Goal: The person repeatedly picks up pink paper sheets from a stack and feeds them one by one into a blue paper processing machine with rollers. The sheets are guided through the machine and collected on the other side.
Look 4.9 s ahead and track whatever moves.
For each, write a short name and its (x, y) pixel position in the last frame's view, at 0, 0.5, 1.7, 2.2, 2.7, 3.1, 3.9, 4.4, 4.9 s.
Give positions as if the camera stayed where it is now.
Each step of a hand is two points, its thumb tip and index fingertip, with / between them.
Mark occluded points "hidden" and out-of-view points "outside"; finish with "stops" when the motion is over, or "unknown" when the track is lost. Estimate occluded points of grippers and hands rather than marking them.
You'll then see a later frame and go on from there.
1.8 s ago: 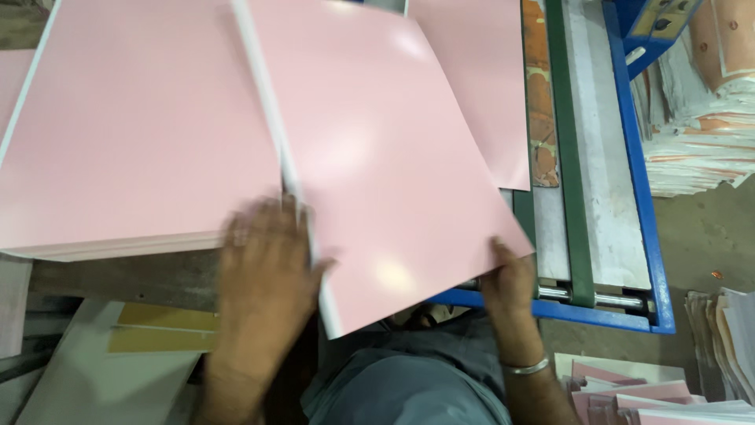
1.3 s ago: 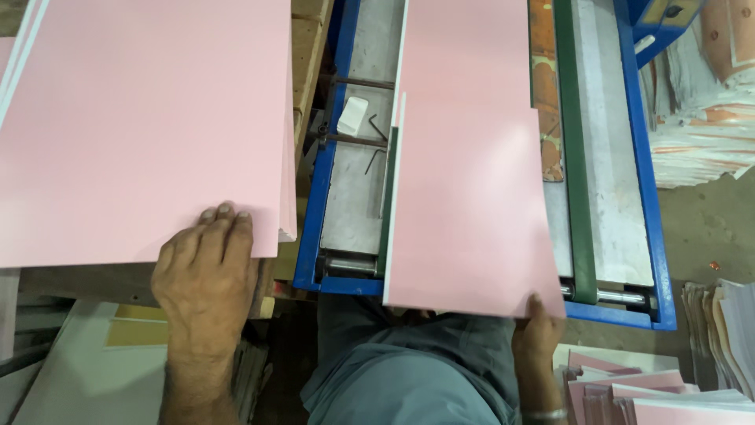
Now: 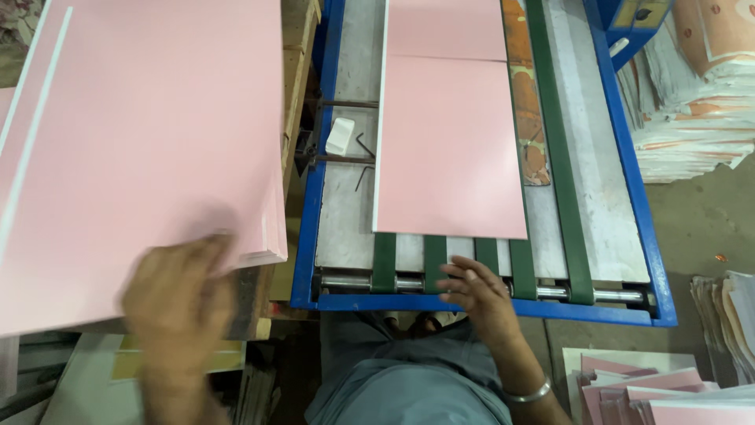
pink paper sheet: (147, 153) (321, 180) (443, 205) (445, 25) stops
pink paper sheet: hidden (94, 154) (144, 166) (145, 167) (273, 198) (444, 185) (454, 219) (449, 174) (452, 133)
pink paper sheet: hidden hidden hidden hidden (81, 161) (81, 161) (154, 158) (157, 165) (200, 181)
left hand: (227, 265)/(221, 234) (319, 287)/(290, 245) (239, 274)/(248, 259) (250, 300)/(246, 259) (403, 337)/(395, 286) (258, 279)/(239, 237) (247, 295)/(242, 263) (249, 304)/(245, 266) (302, 300)/(296, 248)
right hand: (469, 273)/(453, 259) (475, 248)/(468, 236) (521, 282)/(521, 274) (501, 273)/(493, 266) (417, 288)/(396, 271) (528, 257)/(527, 249) (524, 303)/(522, 294) (499, 266)/(488, 263) (436, 296)/(412, 272)

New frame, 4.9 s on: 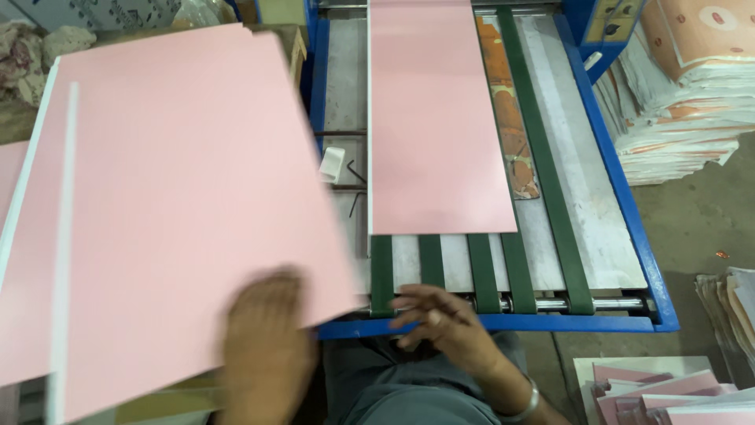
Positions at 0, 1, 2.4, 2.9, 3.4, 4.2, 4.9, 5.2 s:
pink paper sheet: (195, 218) (446, 238) (376, 70) (376, 70) (376, 70) (376, 70) hidden hidden
pink paper sheet: (41, 213) (150, 186) (212, 220) (392, 185) (436, 228) (429, 178) (372, 96) (372, 96)
pink paper sheet: hidden hidden (53, 206) (53, 206) (144, 198) (147, 203) (282, 209) (400, 191)
left hand: (301, 326)/(292, 275) (252, 303)/(242, 274) (335, 327)/(332, 277) (268, 297)/(254, 261) (249, 305)/(244, 279) (250, 317)/(250, 288) (400, 342)/(378, 291) (262, 295)/(246, 262)
right hand: (433, 312)/(409, 290) (523, 324)/(526, 314) (425, 318)/(400, 296) (502, 245)/(502, 235) (528, 313)/(530, 300) (495, 267)/(488, 264) (434, 283)/(420, 271) (506, 249)/(505, 240)

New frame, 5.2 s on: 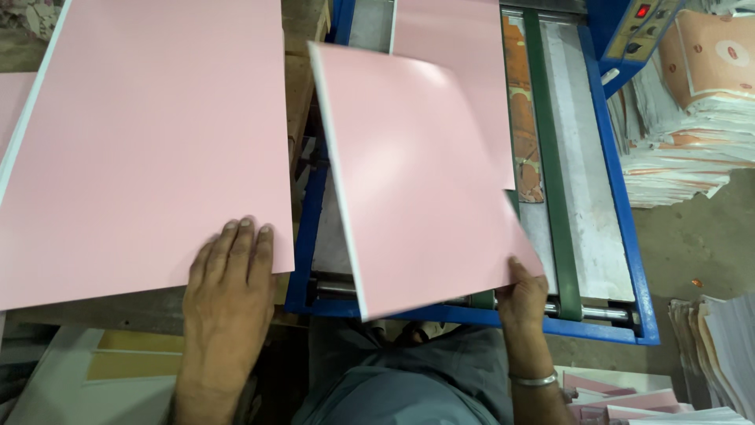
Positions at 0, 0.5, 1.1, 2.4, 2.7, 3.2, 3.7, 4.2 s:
pink paper sheet: (422, 183) (449, 240) (455, 189) (457, 62) (457, 62) (457, 62) (457, 62) hidden
pink paper sheet: (156, 139) (177, 139) (199, 145) (459, 178) (466, 217) (466, 199) (466, 147) (466, 147)
pink paper sheet: hidden hidden hidden (163, 143) (177, 142) (183, 148) (176, 149) (281, 192)
left hand: (276, 267)/(265, 231) (281, 284)/(269, 244) (266, 288)/(259, 250) (273, 273)/(275, 240) (267, 272)/(264, 240) (262, 273)/(266, 255) (260, 298)/(266, 257) (394, 325)/(395, 279)
right hand: (515, 257)/(514, 248) (523, 337)/(522, 327) (510, 273)/(509, 266) (528, 259)/(533, 251) (527, 320)/(528, 310) (517, 305)/(513, 299) (496, 271)/(485, 266) (423, 303)/(398, 277)

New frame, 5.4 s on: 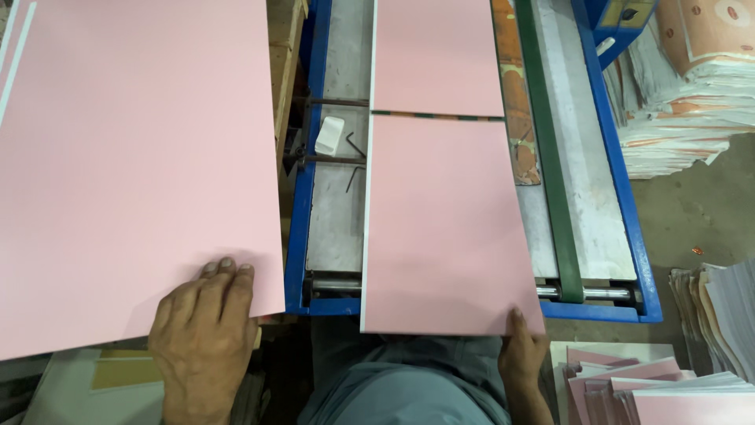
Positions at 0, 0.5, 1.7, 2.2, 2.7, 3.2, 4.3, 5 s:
pink paper sheet: (446, 222) (445, 174) (438, 71) (438, 71) (438, 71) hidden hidden hidden
pink paper sheet: (139, 163) (142, 164) (398, 177) (451, 220) (445, 180) (431, 53) stops
pink paper sheet: hidden hidden (138, 156) (145, 153) (141, 161) (125, 163) (451, 218) (442, 186)
pink paper sheet: hidden hidden hidden hidden hidden (255, 231) (142, 157) (145, 163)
left hand: (240, 287)/(244, 269) (250, 299)/(249, 270) (309, 298)/(281, 251) (260, 277)/(256, 253) (251, 280)/(256, 259) (178, 266)/(182, 235) (247, 277)/(246, 248) (243, 292)/(247, 264)
right hand: (518, 311)/(515, 305) (488, 271)/(479, 266) (515, 249)/(513, 238) (530, 312)/(531, 301) (509, 259)/(509, 253) (465, 275)/(451, 264) (527, 305)/(528, 295) (511, 260)/(514, 253)

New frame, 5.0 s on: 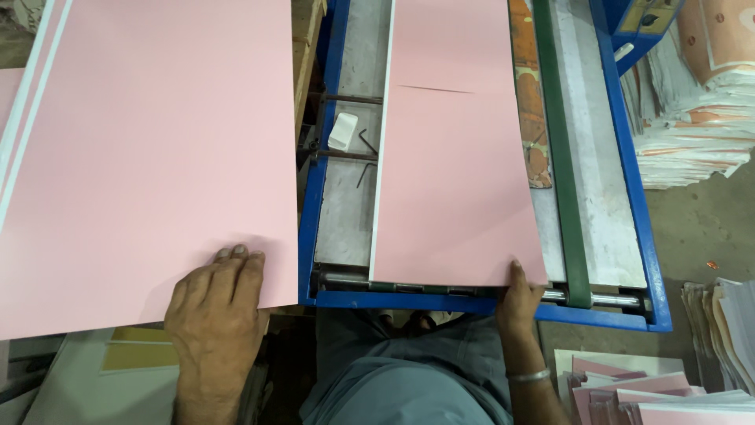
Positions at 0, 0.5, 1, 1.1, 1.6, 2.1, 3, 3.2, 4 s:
pink paper sheet: (454, 187) (450, 140) (450, 140) (450, 140) (450, 140) (450, 140) hidden hidden hidden
pink paper sheet: (159, 153) (149, 154) (319, 182) (365, 185) (465, 201) (455, 210) (440, 124) stops
pink paper sheet: hidden hidden (97, 161) (97, 161) (141, 149) (162, 147) (128, 158) (231, 172) (469, 199)
pink paper sheet: hidden hidden hidden hidden hidden hidden hidden (37, 179) (147, 152)
left hand: (251, 285)/(255, 257) (232, 293)/(236, 246) (395, 321)/(383, 266) (343, 299)/(325, 249) (259, 282)/(256, 240) (264, 286)/(259, 245) (204, 252)/(206, 220) (346, 290)/(347, 245) (265, 261)/(264, 238)
right hand: (517, 263)/(521, 256) (480, 269)/(467, 260) (451, 263)/(442, 245) (488, 248)/(480, 237) (539, 278)/(543, 269) (522, 301)/(520, 295) (470, 261)/(455, 249) (429, 282)/(407, 254) (541, 281)/(549, 268)

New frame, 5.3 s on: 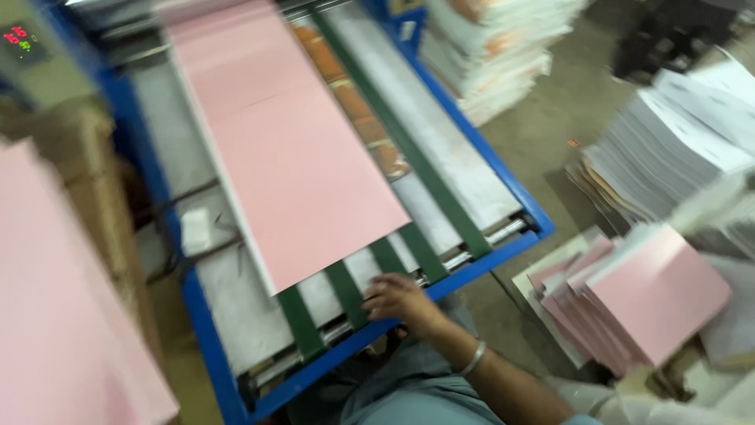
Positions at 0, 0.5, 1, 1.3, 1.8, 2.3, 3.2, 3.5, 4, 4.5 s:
pink paper sheet: (53, 313) (193, 252) (372, 213) (363, 245) (343, 198) (277, 96) stops
pink paper sheet: hidden hidden (64, 264) outside outside outside (364, 186) (368, 225) (349, 197) (334, 170)
right hand: (386, 311)/(370, 281) (312, 339)/(306, 337) (467, 250)/(463, 245) (471, 288)/(469, 281) (431, 239)/(431, 231) (404, 253)/(394, 250) (437, 214)/(440, 199) (450, 279)/(452, 265) (430, 249)/(435, 237) (412, 239)/(404, 242)

